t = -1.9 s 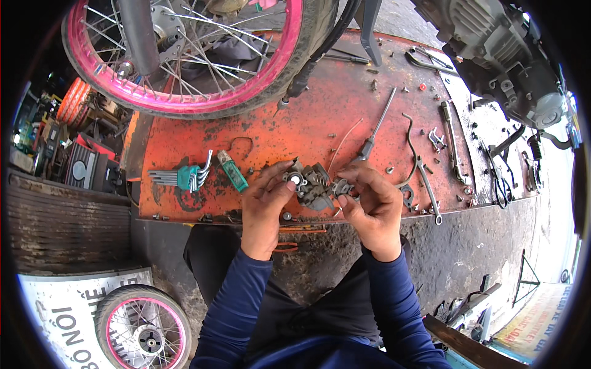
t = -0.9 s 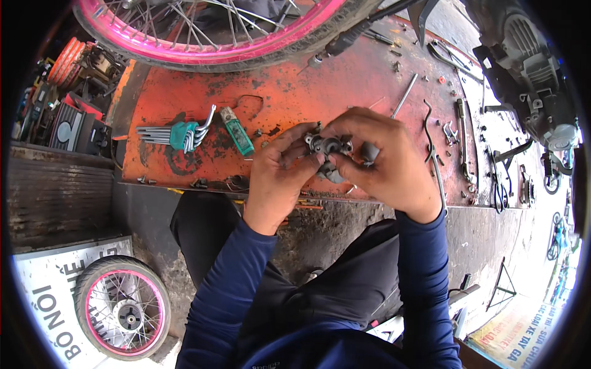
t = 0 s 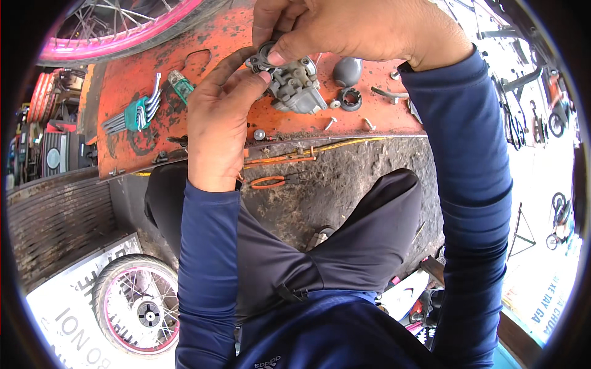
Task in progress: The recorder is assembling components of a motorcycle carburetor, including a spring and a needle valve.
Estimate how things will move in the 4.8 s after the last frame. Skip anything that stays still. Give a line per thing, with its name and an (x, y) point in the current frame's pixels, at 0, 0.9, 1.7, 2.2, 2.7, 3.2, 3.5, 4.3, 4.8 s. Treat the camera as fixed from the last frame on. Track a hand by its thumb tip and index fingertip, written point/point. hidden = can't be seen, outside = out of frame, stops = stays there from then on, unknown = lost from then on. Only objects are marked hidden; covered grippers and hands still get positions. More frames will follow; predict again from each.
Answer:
small metal carburetor valve cover: (267, 57) (272, 62) (271, 80) (286, 75) (286, 73) (284, 71) (282, 71) (283, 92) (283, 93)
left hand: (264, 74)/(257, 52) (280, 81)/(271, 52) (261, 103)/(274, 70) (279, 94)/(274, 62) (283, 92)/(276, 62) (284, 90)/(280, 62) (286, 90)/(280, 62) (278, 94)/(275, 67) (269, 96)/(273, 71)
right hand: (296, 59)/(286, 46) (294, 63)/(286, 52) (301, 90)/(276, 63) (310, 88)/(287, 60) (304, 83)/(295, 57) (300, 81)/(293, 56) (297, 82)/(293, 56) (305, 116)/(294, 80) (303, 119)/(289, 79)

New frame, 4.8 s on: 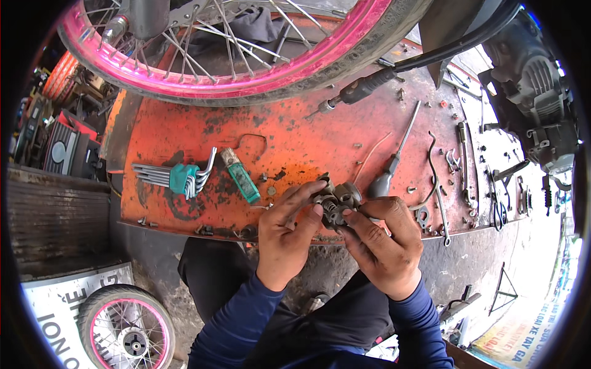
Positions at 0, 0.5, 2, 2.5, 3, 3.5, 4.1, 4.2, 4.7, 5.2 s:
small metal carburetor valve cover: (338, 215) (331, 202) (329, 196) (327, 195) (325, 195) (331, 191) (336, 189) (337, 190) (330, 192) (327, 198)
left hand: (321, 208)/(324, 184) (314, 198)/(326, 180) (329, 209)/(329, 180) (328, 207)/(327, 182) (326, 205)/(326, 186) (322, 199)/(334, 181) (333, 200)/(337, 184) (341, 202)/(340, 185) (341, 204)/(339, 189) (335, 207)/(329, 190)
right hand: (347, 234)/(349, 211) (350, 219)/(351, 199) (344, 211)/(342, 193) (346, 208)/(342, 191) (344, 209)/(342, 194) (347, 202)/(346, 188) (350, 198)/(349, 184) (350, 198)/(349, 184) (348, 202)/(345, 186) (357, 214)/(361, 183)

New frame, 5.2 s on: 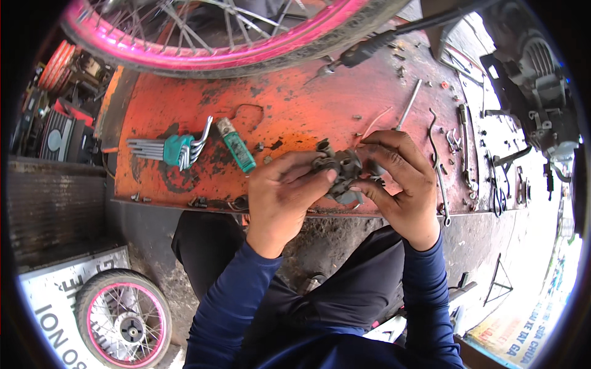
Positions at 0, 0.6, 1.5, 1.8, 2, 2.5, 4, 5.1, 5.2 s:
grey metal carburetor body: (342, 173) (344, 188) (333, 180) (332, 174) (337, 181) (336, 174) (353, 158) stops
small metal carburetor valve cover: (326, 167) (324, 206) (325, 192) (320, 182) (321, 173) (318, 163) (351, 136) (357, 145) (358, 145)
left hand: (334, 176)/(329, 159) (328, 223)/(318, 181) (326, 206)/(319, 171) (321, 195)/(315, 165) (322, 176)/(317, 156) (317, 164)/(315, 151) (333, 134)/(342, 138) (353, 162)/(347, 142) (354, 164)/(347, 142)
right hand: (358, 184)/(362, 151) (329, 234)/(351, 201) (323, 209)/(334, 177) (322, 201)/(334, 167) (323, 196)/(333, 155) (319, 182)/(328, 149) (346, 150)/(356, 126) (361, 157)/(365, 130) (361, 158)/(366, 131)

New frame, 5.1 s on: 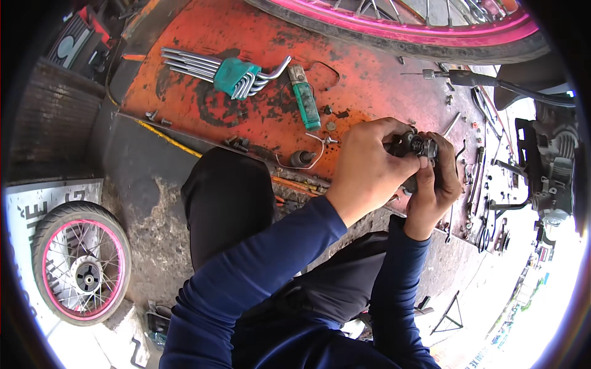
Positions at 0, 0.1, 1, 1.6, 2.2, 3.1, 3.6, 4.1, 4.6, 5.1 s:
grey metal carburetor body: (413, 155) (414, 154) (425, 190) (428, 193) (424, 189) (411, 171) (409, 169) (407, 166) (404, 164) (392, 156)
small metal carburetor valve cover: (420, 145) (421, 145) (422, 213) (421, 225) (417, 216) (408, 183) (403, 174) (397, 162) (391, 147) (379, 134)
left hand: (414, 158)/(411, 139) (414, 160)/(410, 139) (408, 211)/(419, 177) (416, 245)/(440, 187) (417, 229)/(426, 176) (409, 192)/(405, 153) (400, 187)/(397, 147) (396, 177)/(395, 143) (394, 157)/(389, 134) (379, 136)/(373, 119)
right hand: (418, 157)/(429, 135) (419, 158)/(430, 136) (405, 223)/(431, 197) (404, 240)/(426, 213) (397, 225)/(426, 202) (394, 180)/(424, 163) (392, 178)/(422, 160) (386, 173)/(421, 152) (412, 177)/(447, 154) (402, 138)/(403, 127)

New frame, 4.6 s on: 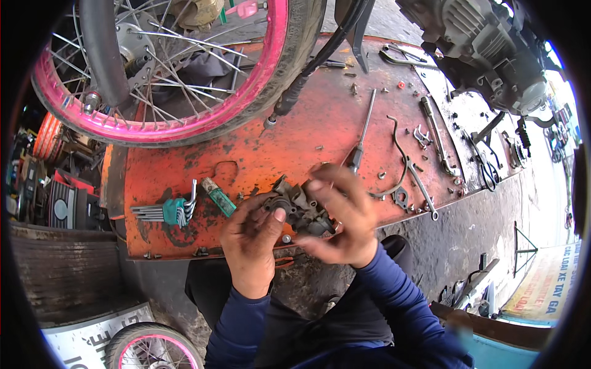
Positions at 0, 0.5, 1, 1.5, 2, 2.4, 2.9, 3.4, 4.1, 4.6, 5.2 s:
grey metal carburetor body: (300, 208) (295, 204) (299, 202) (304, 201) (301, 199) (310, 198) (311, 199) (312, 204) (314, 200) (306, 196) (299, 196)
small metal carburetor valve cover: (278, 206) (270, 198) (278, 194) (288, 192) (291, 189) (290, 189) (292, 188) (287, 195) (294, 192) (285, 183) (278, 183)
long black-handled screwdriver: (359, 148) (359, 148) (359, 148) (359, 148) (359, 148) (359, 148) (359, 148) (359, 148) (359, 148) (358, 148) (398, 141)
small metal screw: (318, 160) (316, 156) (313, 153) (301, 198) (295, 198) hidden hidden hidden hidden hidden hidden
small metal screw: (319, 148) (319, 148) (319, 148) (319, 148) (319, 148) (319, 148) (291, 178) (286, 189) (288, 187) hidden hidden
left hand: (282, 213)/(274, 194) (267, 202)/(262, 189) (279, 198)/(273, 186) (286, 192)/(282, 182) (292, 193)/(287, 183) (293, 192)/(290, 180) (298, 194)/(293, 181) (303, 189)/(299, 181) (302, 190)/(298, 181) (289, 186)/(286, 176) (282, 188)/(278, 178)
right hand: (306, 218)/(313, 183) (326, 163)/(321, 154) (321, 160)/(314, 152) (312, 199)/(307, 190) (317, 209)/(306, 198) (334, 145)/(327, 134) (304, 172)/(298, 164) (294, 185)/(290, 180) (294, 190)/(298, 172) (372, 149)/(369, 144) (399, 134)/(393, 121)

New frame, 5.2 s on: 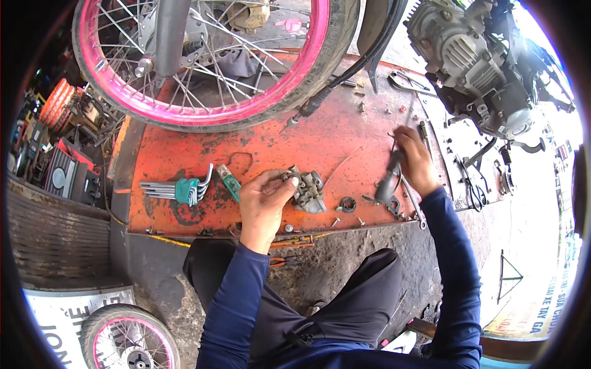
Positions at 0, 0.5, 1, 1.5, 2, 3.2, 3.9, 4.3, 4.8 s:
long black-handled screwdriver: (398, 155) (432, 226) (422, 224) (406, 236) (411, 217) (432, 227) (413, 215) (412, 216) (409, 225)
left hand: (294, 181)/(291, 172) (302, 181)/(298, 172) (302, 181)/(299, 172) (305, 178)/(300, 172) (307, 179)/(302, 172) (309, 182)/(304, 173) stops
right hand: (400, 149)/(396, 137) (424, 232)/(414, 212) (407, 227)/(404, 207) (365, 227)/(377, 208) (368, 207)/(376, 181) (413, 230)/(401, 206) (395, 215)/(386, 198) (387, 211)/(387, 199) (384, 217)/(384, 205)

